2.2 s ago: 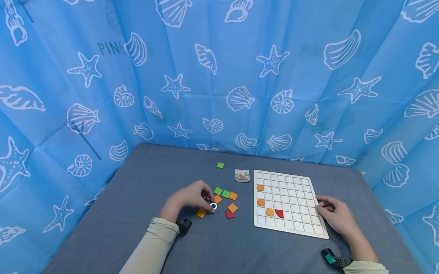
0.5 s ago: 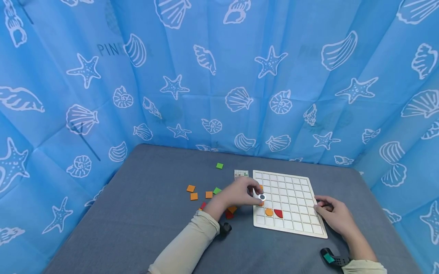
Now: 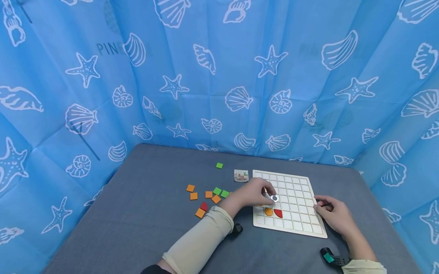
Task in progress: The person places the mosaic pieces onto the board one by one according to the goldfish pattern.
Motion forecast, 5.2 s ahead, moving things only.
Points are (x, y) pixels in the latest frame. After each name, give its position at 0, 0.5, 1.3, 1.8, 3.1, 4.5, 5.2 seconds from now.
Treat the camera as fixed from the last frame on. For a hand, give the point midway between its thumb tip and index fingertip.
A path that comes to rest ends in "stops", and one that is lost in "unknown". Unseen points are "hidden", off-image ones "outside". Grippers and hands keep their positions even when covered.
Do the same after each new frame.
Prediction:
left hand: (279, 200) (281, 204) (280, 202) (275, 199) (204, 177) (191, 193) (194, 190)

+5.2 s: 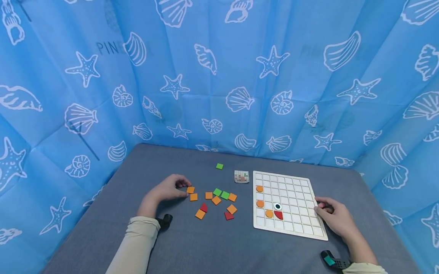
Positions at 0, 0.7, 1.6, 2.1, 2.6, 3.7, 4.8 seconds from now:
orange square tile: (191, 190) (190, 186) (239, 185) (268, 190) (276, 195) stops
left hand: (194, 191) (193, 188) (243, 186) (272, 192) (280, 197) (278, 198) (270, 189)

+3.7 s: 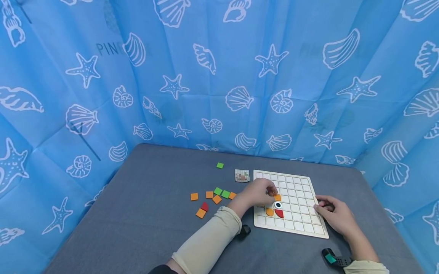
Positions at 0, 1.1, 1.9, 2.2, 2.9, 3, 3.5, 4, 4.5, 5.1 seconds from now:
red quarter-circle tile: (230, 215) (230, 215) (230, 215) (230, 215) (230, 215) (230, 215) (230, 218) (233, 220) (240, 221) (261, 207)
left hand: (279, 197) (271, 188) (243, 195) (236, 202) (233, 213) (233, 214) (234, 220) (239, 223) (246, 223) (268, 209)

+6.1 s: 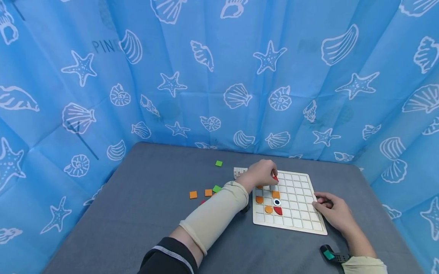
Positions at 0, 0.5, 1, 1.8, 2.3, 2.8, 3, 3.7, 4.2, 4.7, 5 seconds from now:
red quarter-circle tile: (276, 178) (275, 183) (276, 185) stops
left hand: (281, 180) (281, 186) (282, 187) (283, 188) (283, 187) (281, 183) (279, 181) (254, 185) (241, 185) (239, 191) (239, 194)

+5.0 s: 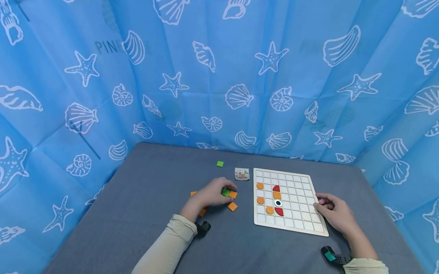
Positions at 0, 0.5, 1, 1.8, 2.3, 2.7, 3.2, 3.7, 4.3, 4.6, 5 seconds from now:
orange square tile: (233, 195) (233, 195) (232, 197) (232, 197) (240, 190) (259, 189) (281, 197) (288, 201) (287, 203) stops
left hand: (240, 195) (239, 195) (237, 199) (238, 199) (246, 192) (266, 192) (287, 199) (294, 202) (292, 204) stops

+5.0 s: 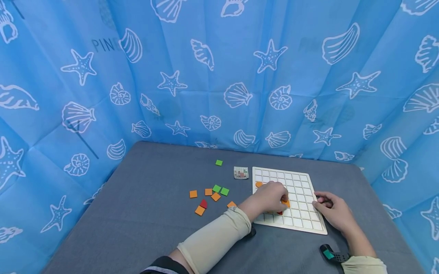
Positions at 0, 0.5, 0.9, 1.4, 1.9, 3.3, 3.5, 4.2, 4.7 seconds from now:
orange square tile: (231, 205) (231, 205) (231, 205) (231, 205) (231, 205) (238, 204) (248, 201) (285, 208) (288, 209)
left hand: (290, 205) (291, 203) (277, 195) (250, 196) (243, 206) (244, 205) (255, 203) (291, 209) (294, 211)

